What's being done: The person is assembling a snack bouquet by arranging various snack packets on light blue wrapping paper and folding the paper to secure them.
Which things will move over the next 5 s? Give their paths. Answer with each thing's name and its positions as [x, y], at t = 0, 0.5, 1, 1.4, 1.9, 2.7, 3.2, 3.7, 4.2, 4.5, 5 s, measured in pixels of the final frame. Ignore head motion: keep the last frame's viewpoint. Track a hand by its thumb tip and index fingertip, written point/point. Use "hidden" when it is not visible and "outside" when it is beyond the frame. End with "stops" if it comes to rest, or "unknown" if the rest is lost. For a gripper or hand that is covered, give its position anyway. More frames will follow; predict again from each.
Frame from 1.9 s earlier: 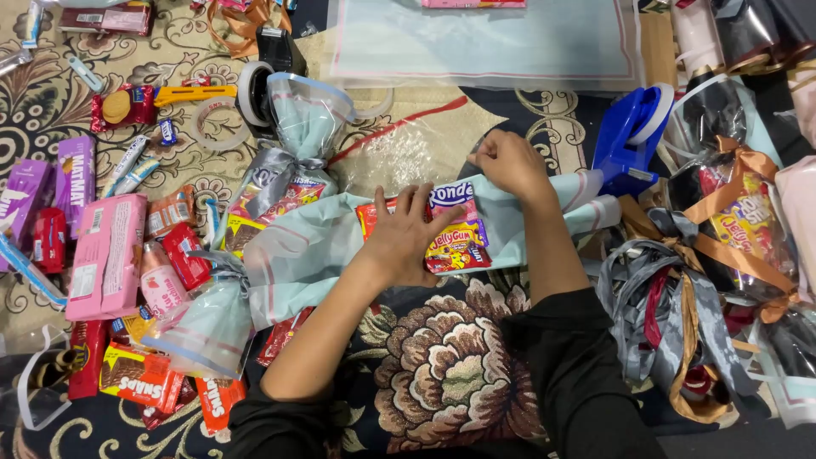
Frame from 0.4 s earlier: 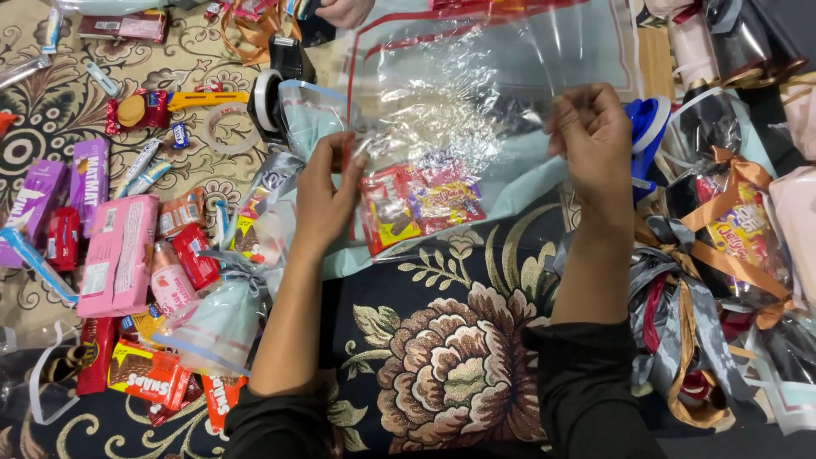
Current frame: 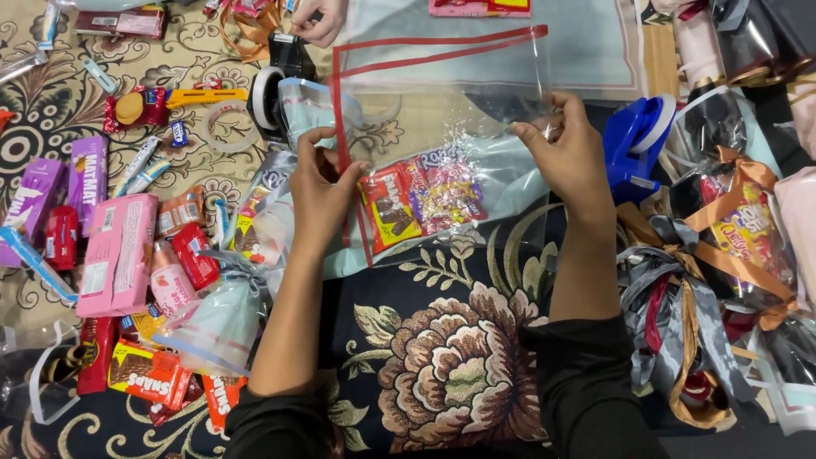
clear cellophane sheet with red border: [444, 134] [439, 145] [430, 164] [441, 165] [448, 156] [416, 151] [401, 119] [418, 123] [415, 151] [404, 176] [395, 195]
left hand: [364, 165]/[331, 133] [369, 168]/[318, 121] [384, 175]/[346, 128] [398, 178]/[393, 168] [408, 197]/[421, 187] [420, 203]/[401, 156] [320, 169]/[276, 110] [215, 145]/[134, 112] [227, 174]/[152, 116] [243, 181]/[171, 119] [272, 242]/[268, 214]
right hand: [516, 126]/[548, 102] [512, 132]/[558, 92] [450, 181]/[454, 152] [427, 192]/[432, 167] [417, 189]/[425, 172] [422, 219]/[413, 185] [515, 133]/[520, 124] [635, 95]/[673, 84] [617, 112]/[662, 100] [584, 131]/[632, 105] [463, 212]/[451, 150]

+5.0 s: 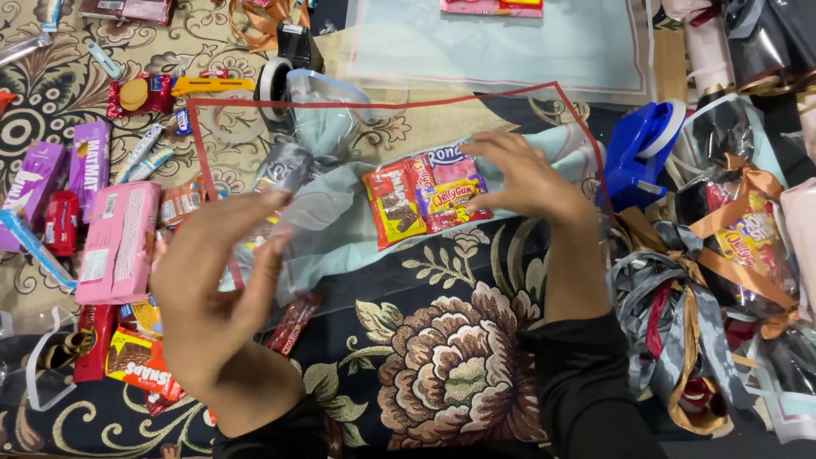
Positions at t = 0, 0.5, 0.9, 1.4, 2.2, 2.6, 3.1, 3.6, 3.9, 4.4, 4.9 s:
clear cellophane sheet with red border: [402, 191] [407, 196] [410, 195] [410, 194] [404, 194] [285, 192] [285, 177] [271, 191] [279, 189] [289, 187] [289, 187]
snack packets in light blue wrapping paper: [427, 195] [426, 195] [425, 195] [430, 192] [429, 191] [428, 194] [428, 192] [431, 221] [432, 225] [433, 225] [467, 224]
left hand: [283, 234]/[280, 206] [332, 255]/[329, 194] [454, 323]/[481, 288] [405, 260]/[405, 172] [392, 242]/[387, 177] [269, 224]/[246, 183] [277, 205]/[252, 175] [295, 197]/[257, 171] [306, 196]/[278, 154] [439, 311]/[465, 236] [436, 276]/[492, 227]
right hand: [470, 211]/[459, 148] [466, 230]/[446, 163] [465, 231]/[446, 164] [463, 232]/[450, 165] [496, 158]/[502, 124] [515, 134]/[524, 108] [469, 161]/[468, 147] [449, 183]/[464, 171] [441, 205]/[452, 167] [490, 196]/[486, 175] [537, 186]/[541, 182]

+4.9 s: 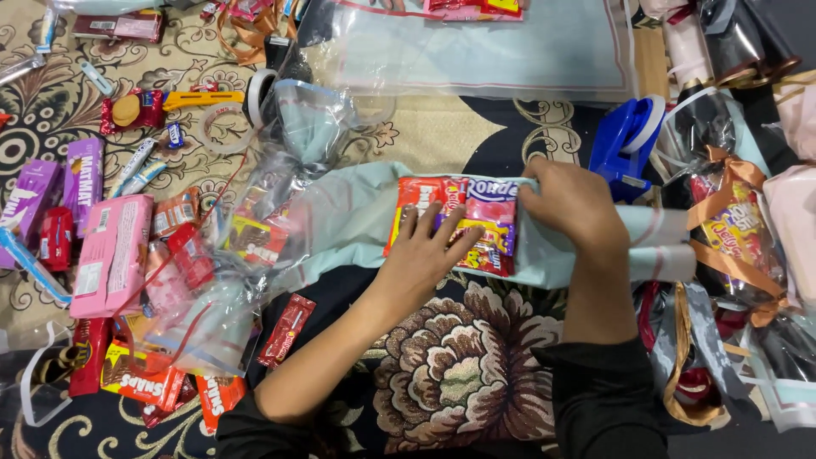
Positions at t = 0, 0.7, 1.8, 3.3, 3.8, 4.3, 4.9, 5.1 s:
snack packets in light blue wrapping paper: [454, 226] [453, 225] [452, 255] stops
left hand: [428, 279]/[480, 229] [401, 211]/[412, 171] [477, 238]/[479, 205] [511, 233]/[496, 216] [507, 232]/[490, 222] [506, 234]/[492, 223] [495, 217]/[486, 209] [495, 216]/[467, 207]
right hand: [523, 187]/[527, 182] [510, 283]/[509, 299] [487, 185]/[508, 196] [467, 114]/[474, 91] [509, 97]/[509, 101] [502, 111]/[510, 100] [453, 76]/[454, 98] [434, 93]/[454, 93]

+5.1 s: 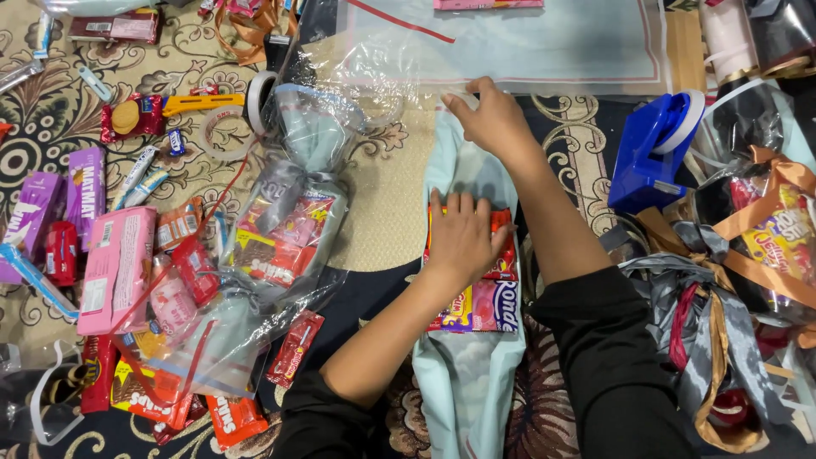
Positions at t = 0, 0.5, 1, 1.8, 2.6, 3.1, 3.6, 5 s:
left hand: [511, 225]/[480, 215] [511, 239]/[484, 224] [501, 242]/[485, 221] [429, 176]/[424, 148] [449, 166]/[418, 128] [438, 143]/[444, 93] [491, 154]/[487, 140] [411, 222]/[430, 190]
right hand: [444, 95]/[466, 92] [448, 93]/[438, 98] [423, 129]/[449, 134] [517, 138]/[512, 137] [492, 194]/[516, 154] [497, 184]/[508, 153] [501, 183]/[513, 149] [449, 225]/[437, 205]

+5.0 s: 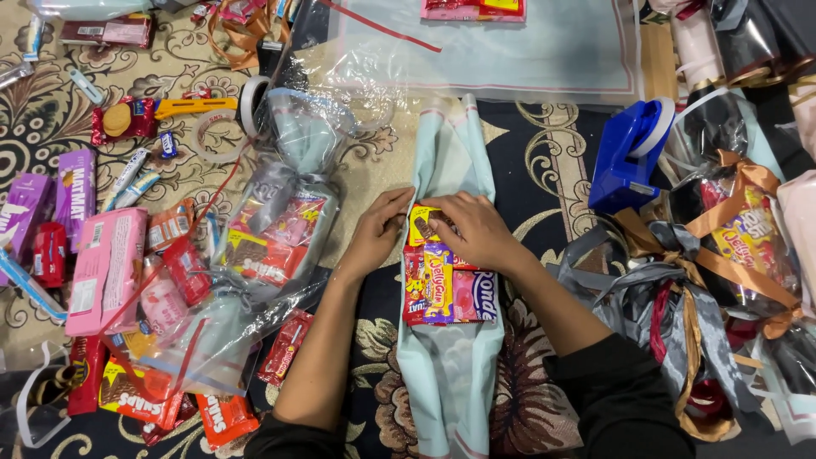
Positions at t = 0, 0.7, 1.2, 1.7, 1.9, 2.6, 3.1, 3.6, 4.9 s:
left hand: [399, 221]/[416, 190] [404, 221]/[429, 196] [407, 216]/[429, 204] [406, 207]/[416, 202] [413, 202]/[423, 208] [415, 205]/[424, 209] [434, 221]/[423, 211] stops
right hand: [434, 223]/[424, 204] [434, 223]/[429, 210] [434, 228]/[440, 206] [434, 228]/[431, 202] [434, 227]/[430, 195] [445, 215]/[439, 206] [447, 214]/[440, 207] [449, 213]/[442, 208] [461, 200]/[457, 180]

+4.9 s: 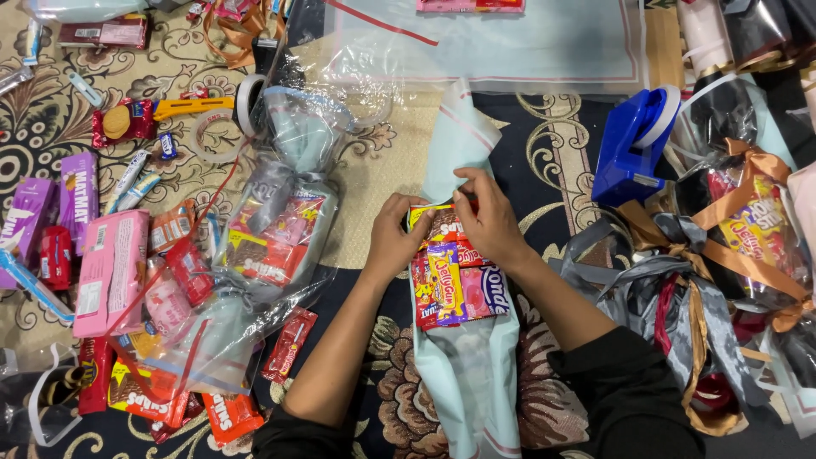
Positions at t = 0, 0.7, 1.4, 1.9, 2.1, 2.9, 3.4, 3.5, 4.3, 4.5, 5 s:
left hand: [433, 215]/[428, 206] [433, 212]/[427, 207] [433, 216]/[430, 208] [432, 215]/[429, 208] [432, 217]/[428, 206] [430, 216]/[412, 183] [432, 212]/[433, 195] [430, 214]/[431, 202] [414, 203]/[429, 207] [409, 199]/[431, 205] [425, 211]/[442, 209]
right hand: [461, 196]/[456, 175] [658, 149]/[650, 168] [632, 200]/[628, 209] [629, 208]/[635, 214] [615, 204]/[611, 210] [438, 192]/[442, 185] [436, 203]/[439, 198] [436, 203]/[437, 198] [439, 210]/[441, 208] [447, 224]/[450, 221] [501, 191]/[510, 194]

